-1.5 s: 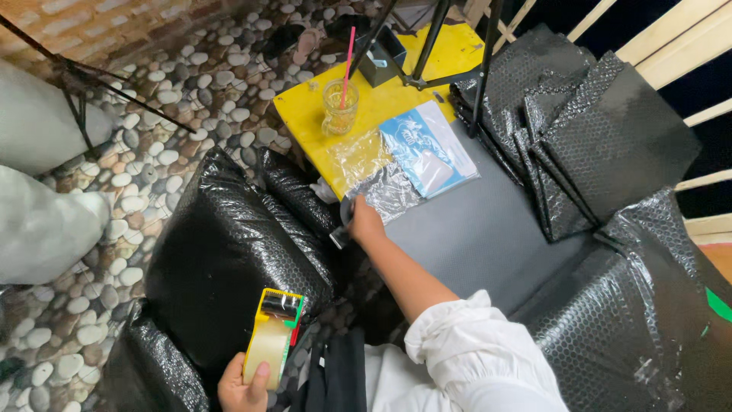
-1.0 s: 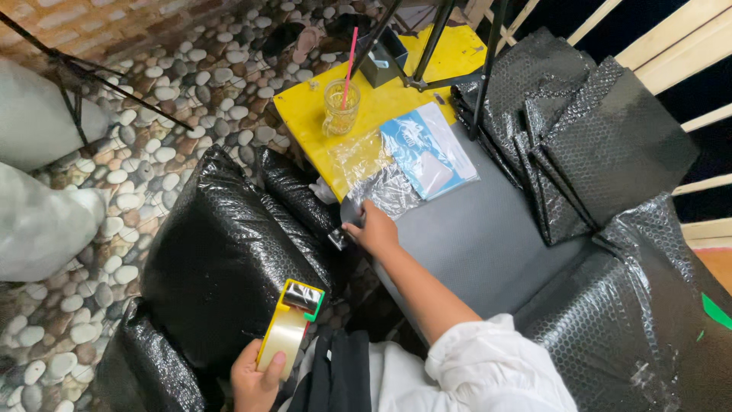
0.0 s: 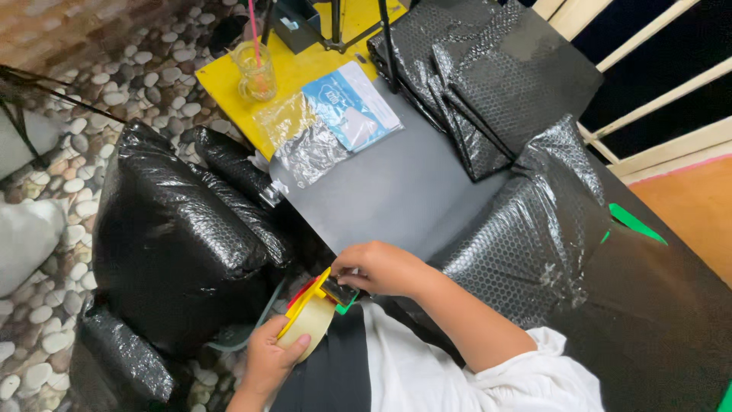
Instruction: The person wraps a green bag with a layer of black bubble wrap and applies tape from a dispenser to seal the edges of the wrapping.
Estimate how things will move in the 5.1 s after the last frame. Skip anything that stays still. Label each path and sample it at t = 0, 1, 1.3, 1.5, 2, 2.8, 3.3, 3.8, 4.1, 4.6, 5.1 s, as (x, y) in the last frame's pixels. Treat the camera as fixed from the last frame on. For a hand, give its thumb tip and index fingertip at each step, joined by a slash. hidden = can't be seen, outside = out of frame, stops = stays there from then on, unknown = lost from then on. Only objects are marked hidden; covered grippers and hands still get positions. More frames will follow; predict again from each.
yellow tape dispenser: (312, 314) (337, 330) (335, 325) (337, 322) (329, 318) (307, 334) (260, 323) (238, 319) (243, 312) (276, 308) (301, 325)
clear tape strip: hidden hidden (357, 295) (362, 296) (374, 279) (341, 286) (322, 291) (293, 207) (295, 212) (289, 211) (289, 211)
left hand: (309, 336)/(307, 325) (345, 364)/(331, 320) (346, 359)/(332, 321) (346, 354)/(337, 317) (330, 347)/(320, 314) (302, 358)/(293, 355) (249, 351)/(251, 349) (229, 340)/(230, 339) (237, 332)/(232, 341) (273, 329)/(255, 342) (302, 348)/(294, 335)
right hand: (344, 281)/(336, 277) (371, 320)/(371, 313) (371, 308)/(370, 299) (372, 299)/(370, 292) (385, 270)/(375, 260) (339, 281)/(342, 266) (330, 282)/(342, 271) (303, 205)/(298, 195) (306, 212)/(309, 186) (290, 254)/(264, 262) (322, 287)/(322, 289)

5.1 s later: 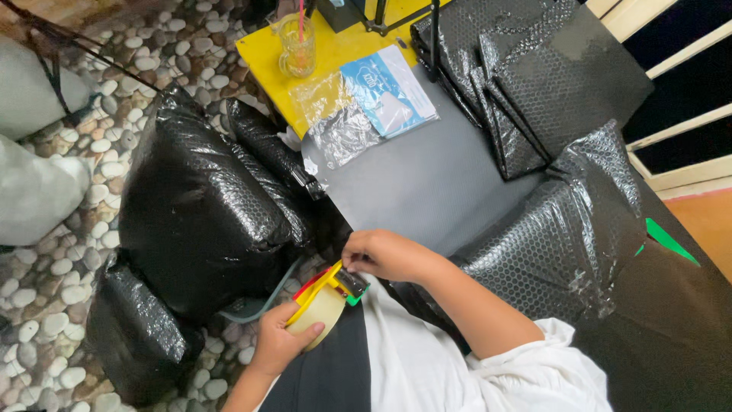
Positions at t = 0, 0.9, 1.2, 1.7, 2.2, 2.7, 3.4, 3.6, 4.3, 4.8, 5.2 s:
yellow tape dispenser: (323, 303) (334, 311) (337, 307) (336, 299) (329, 305) (324, 316) (279, 312) (281, 308) (294, 307) (323, 306) (338, 306)
clear tape strip: hidden (361, 279) (379, 284) (377, 257) (377, 257) (357, 273) (329, 212) stops
left hand: (322, 325)/(314, 312) (335, 332)/(331, 308) (337, 330)/(333, 306) (333, 320)/(309, 333) (325, 323)/(320, 319) (316, 337)/(311, 337) (273, 333)/(269, 341) (276, 329)/(265, 344) (289, 326)/(279, 337) (321, 324)/(306, 330) (333, 329)/(314, 335)
right hand: (351, 267)/(351, 269) (369, 300)/(368, 281) (383, 286)/(380, 262) (385, 253)/(390, 226) (385, 248)/(390, 220) (353, 272)/(351, 259) (336, 208)/(341, 193) (338, 207)/(343, 190) (344, 197)/(346, 182) (348, 267)/(335, 265) (370, 270)/(359, 271)

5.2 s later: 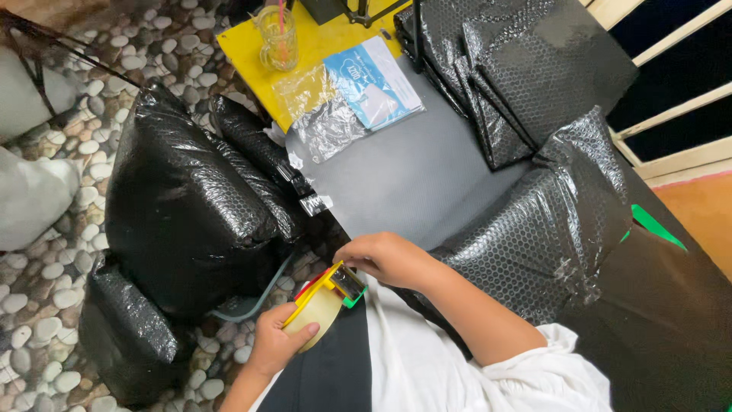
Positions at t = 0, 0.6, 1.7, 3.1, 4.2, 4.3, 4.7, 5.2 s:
yellow tape dispenser: (321, 301) (328, 310) (331, 303) (329, 299) (300, 322) (291, 321) (278, 317) (280, 311)
clear tape strip: hidden hidden hidden (360, 262) (339, 277) (335, 282) (321, 226) (330, 222)
left hand: (317, 324)/(298, 330) (324, 329)/(311, 332) (330, 318)/(325, 314) (321, 324)/(324, 309) (286, 347)/(290, 332) (279, 346)/(284, 330) (268, 340)/(271, 335) (270, 331)/(272, 330)
right hand: (349, 263)/(338, 263) (358, 274)/(350, 273) (371, 281)/(371, 288) (372, 278)/(360, 261) (343, 273)/(345, 255) (344, 280)/(348, 262) (331, 223)/(333, 208) (336, 221)/(341, 192)

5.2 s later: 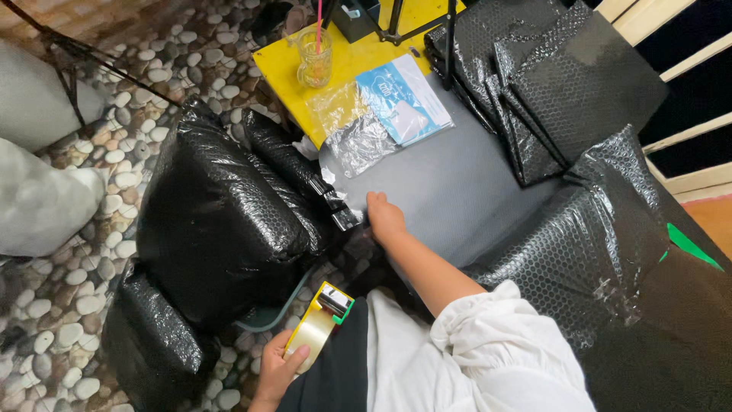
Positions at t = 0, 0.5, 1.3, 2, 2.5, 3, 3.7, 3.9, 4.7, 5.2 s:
yellow tape dispenser: (317, 325) (339, 317) (362, 317) (363, 320) (359, 318) (361, 322) (316, 313) (321, 310) (335, 312) (352, 320)
clear tape strip: hidden hidden hidden (399, 285) (411, 279) (403, 274) (375, 273) (370, 265) (373, 260) (377, 261)
left hand: (308, 345)/(308, 343) (328, 337)/(330, 332) (357, 330)/(358, 321) (360, 347)/(356, 333) (357, 341)/(351, 329) (351, 343)/(354, 334) (299, 332)/(306, 326) (304, 329)/(312, 326) (320, 333)/(324, 335) (341, 336)/(340, 337)
right hand: (367, 235)/(374, 206) (375, 259)/(362, 241) (407, 291)/(412, 298) (405, 306)/(406, 287) (425, 276)/(438, 250) (415, 262)/(422, 240) (390, 267)/(395, 253) (386, 258)/(385, 242) (381, 255)/(405, 234) (400, 285)/(370, 287)

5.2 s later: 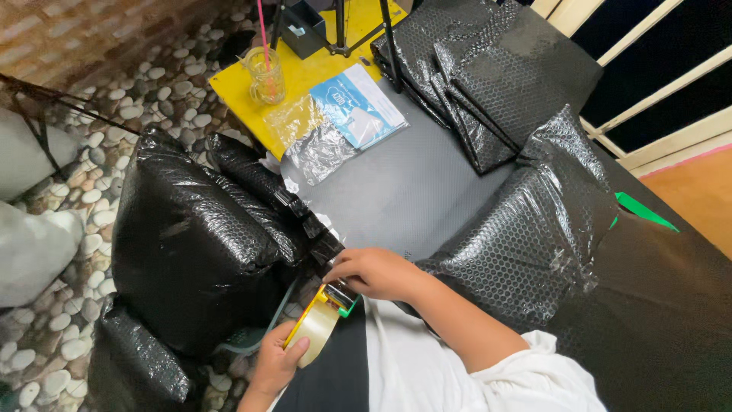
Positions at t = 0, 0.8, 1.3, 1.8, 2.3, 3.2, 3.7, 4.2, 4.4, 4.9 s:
yellow tape dispenser: (319, 320) (329, 324) (328, 318) (324, 313) (326, 309) (300, 311) (295, 298) (310, 283) (331, 234) (365, 163)
clear tape strip: hidden hidden hidden (347, 273) (364, 261) (353, 277) (361, 277) (362, 287) hidden hidden
left hand: (308, 337)/(310, 339) (319, 342)/(316, 344) (325, 322)/(309, 338) (318, 335)/(319, 327) (321, 327)/(321, 325) (286, 331)/(293, 319) (282, 314)/(282, 320) (301, 296)/(294, 305) (337, 256)/(314, 257) (379, 188)/(362, 181)
right hand: (354, 277)/(325, 282) (356, 289)/(358, 294) (378, 302)/(373, 310) (351, 297)/(346, 270) (377, 250)/(381, 224) (362, 276)/(367, 262) (373, 273)/(370, 260) (360, 280)/(380, 253) (353, 288)/(367, 276) (415, 309)/(424, 306)

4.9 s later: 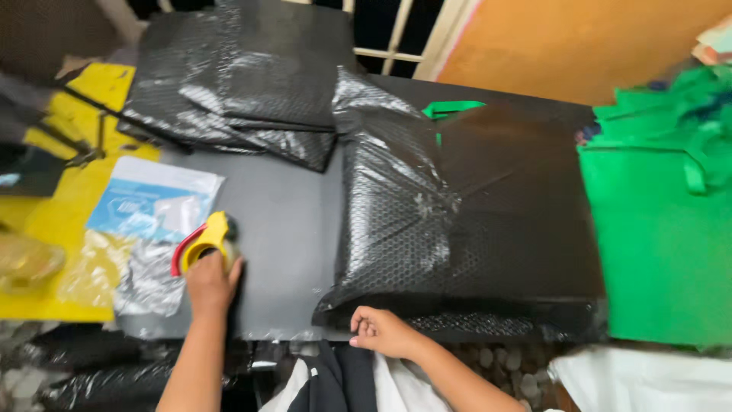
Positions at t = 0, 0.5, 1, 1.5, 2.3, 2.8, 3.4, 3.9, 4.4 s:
green bag in black bubble wrap: (469, 212) (485, 227) (476, 223) (487, 229) (488, 230) (487, 235) (504, 239) stops
left hand: (241, 258)/(219, 267) (424, 328)/(425, 315) (436, 333)/(451, 305) (444, 318)/(445, 308) (469, 335)/(468, 300) (456, 311)/(463, 304) (456, 327)/(457, 321) (438, 308)/(438, 305) (457, 312)/(468, 314)
right hand: (351, 342)/(355, 332) (473, 333)/(468, 313) (472, 328)/(472, 315) (489, 314)/(486, 311) (492, 322)/(490, 321) (498, 317)/(498, 317) (506, 307)/(504, 312) (500, 302)/(505, 310) (495, 302)/(513, 309)

